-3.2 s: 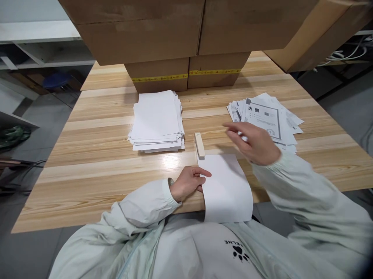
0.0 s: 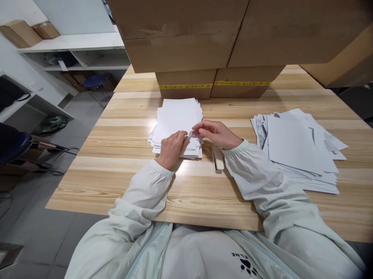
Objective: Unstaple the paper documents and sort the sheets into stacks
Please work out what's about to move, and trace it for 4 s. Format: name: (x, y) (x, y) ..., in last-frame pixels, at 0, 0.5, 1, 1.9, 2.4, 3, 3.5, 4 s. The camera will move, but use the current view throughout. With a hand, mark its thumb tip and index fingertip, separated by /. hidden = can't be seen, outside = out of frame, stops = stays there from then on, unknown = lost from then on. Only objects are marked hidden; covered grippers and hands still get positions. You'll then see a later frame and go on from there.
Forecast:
white printed paper sheets: (178, 118) (178, 117) (179, 117) (184, 117) (186, 117) (181, 116) stops
left hand: (189, 139)/(185, 138) (185, 136)/(184, 139) (188, 134)/(188, 139) (178, 132)/(175, 134) (188, 140)/(191, 138) (182, 141)/(179, 126) (186, 143)/(181, 126) (186, 143)/(181, 126)
right hand: (197, 132)/(194, 132) (194, 135)/(191, 128) (192, 134)/(191, 135) (197, 132)/(195, 123) (201, 126)/(198, 118) (197, 138)/(193, 117) (194, 146)/(189, 122) (192, 141)/(189, 124)

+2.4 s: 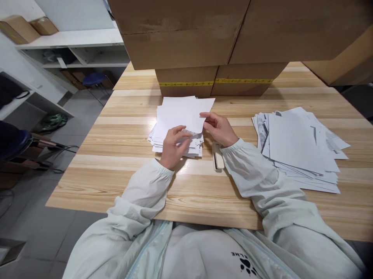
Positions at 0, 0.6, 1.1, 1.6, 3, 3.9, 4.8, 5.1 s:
white printed paper sheets: (186, 115) (181, 114) (183, 115) (183, 115) (184, 119) (178, 118) stops
left hand: (188, 138)/(191, 137) (182, 140)/(179, 124) (186, 142)/(181, 124) (186, 142)/(181, 125) (188, 138)/(191, 135) (188, 128)/(184, 145) (186, 128)/(189, 139) (193, 136)/(190, 136)
right hand: (202, 124)/(198, 117) (197, 137)/(193, 115) (194, 145)/(189, 120) (192, 139)/(189, 123) (203, 111)/(195, 123) (187, 139)/(190, 130) (189, 133)/(190, 130) (189, 132)/(191, 130)

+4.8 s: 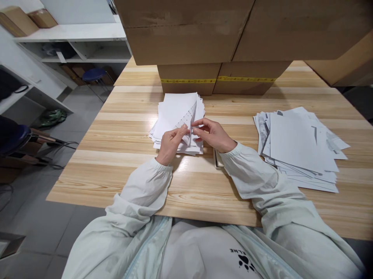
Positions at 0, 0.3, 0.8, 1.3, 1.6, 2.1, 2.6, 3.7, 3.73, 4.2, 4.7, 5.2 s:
white printed paper sheets: (180, 115) (179, 114) (179, 115) (179, 114) (179, 114) (179, 114) (179, 114) (179, 114) (179, 114) (117, 80) (202, 155) (205, 171)
left hand: (188, 125)/(191, 136) (194, 133)/(191, 133) (192, 134)/(191, 133) (196, 137)/(193, 134) (195, 137)/(193, 134) (192, 133)/(193, 134) (192, 133)/(192, 133) (193, 133)/(186, 145) (192, 132)/(184, 144) (133, 107)/(137, 116) (219, 201)/(218, 200) (189, 167)/(189, 163)
right hand: (191, 130)/(192, 128) (191, 130)/(192, 127) (191, 129)/(192, 127) (191, 127)/(197, 134) (191, 128)/(196, 133) (192, 127)/(196, 133) (192, 127)/(196, 133) (189, 137)/(195, 134) (189, 136)/(195, 134) (197, 131)/(206, 135) (212, 156)/(210, 159) (216, 172)/(217, 168)

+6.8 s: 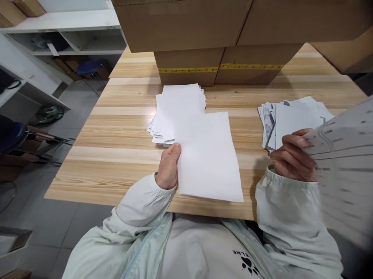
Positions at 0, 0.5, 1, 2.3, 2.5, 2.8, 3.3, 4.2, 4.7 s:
white printed paper sheets: (208, 157) (205, 155) (211, 162) (222, 166) (222, 165) (225, 164) (240, 209) (252, 199) (251, 203)
left hand: (181, 143)/(185, 145) (182, 143)/(188, 144) (193, 150)/(198, 154) (209, 166)/(203, 160) (209, 163)/(202, 159) (213, 169)/(208, 164) (219, 196)/(211, 166) (229, 195)/(235, 191) (228, 192)/(234, 188)
right hand: (299, 130)/(283, 146) (289, 130)/(278, 141) (232, 148)/(237, 149) (230, 166)/(225, 163) (230, 167)/(227, 163) (240, 166)/(234, 166) (245, 192)/(251, 206) (251, 177)/(250, 185) (245, 133)/(240, 136)

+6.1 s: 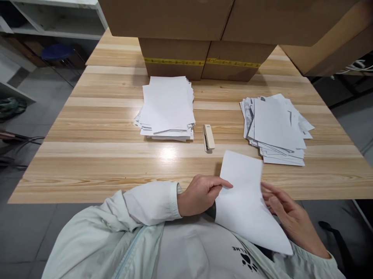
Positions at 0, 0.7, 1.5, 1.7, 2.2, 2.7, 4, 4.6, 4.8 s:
white printed paper sheets: (245, 198) (272, 121) stops
white printed paper sheets: (166, 105) (166, 105) (164, 104) (164, 104) (166, 104) (165, 104) (190, 114) (208, 101) (199, 109)
left hand: (218, 188)/(232, 191) (177, 124)/(178, 119) (169, 122)/(172, 115) (160, 119)/(157, 100) (175, 131)/(176, 119) (175, 130)/(176, 119) (148, 108)/(153, 99) (156, 110)/(163, 108) (155, 110)/(163, 107)
right hand: (265, 196)/(259, 187) (286, 117)/(283, 119) (196, 120)/(193, 123) (191, 124)/(189, 125) (187, 131)/(184, 127) (185, 129)/(184, 126) (202, 108)/(200, 108) (232, 81)/(226, 88) (214, 93)/(214, 105)

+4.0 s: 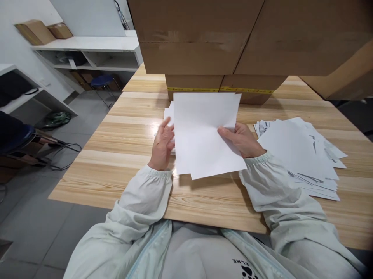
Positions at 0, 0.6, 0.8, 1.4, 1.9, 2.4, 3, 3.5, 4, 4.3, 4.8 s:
white printed paper sheets: (206, 134) (223, 124) (215, 131) (199, 140) (215, 171) (223, 179) (244, 210) (249, 206) (252, 206) (251, 207) (248, 213)
left hand: (171, 127)/(174, 119) (176, 128)/(181, 126) (176, 128)/(182, 126) (179, 131)/(188, 130) (197, 173)/(199, 171) (205, 179)/(204, 171) (221, 207)/(227, 203) (227, 209)/(233, 208) (226, 197)/(234, 194) stops
right hand: (217, 129)/(215, 128) (246, 108)/(241, 112) (230, 117)/(229, 127) (212, 130)/(216, 119) (223, 173)/(221, 168) (239, 179)/(234, 181) (253, 198)/(249, 187) (257, 197)/(252, 188) unknown

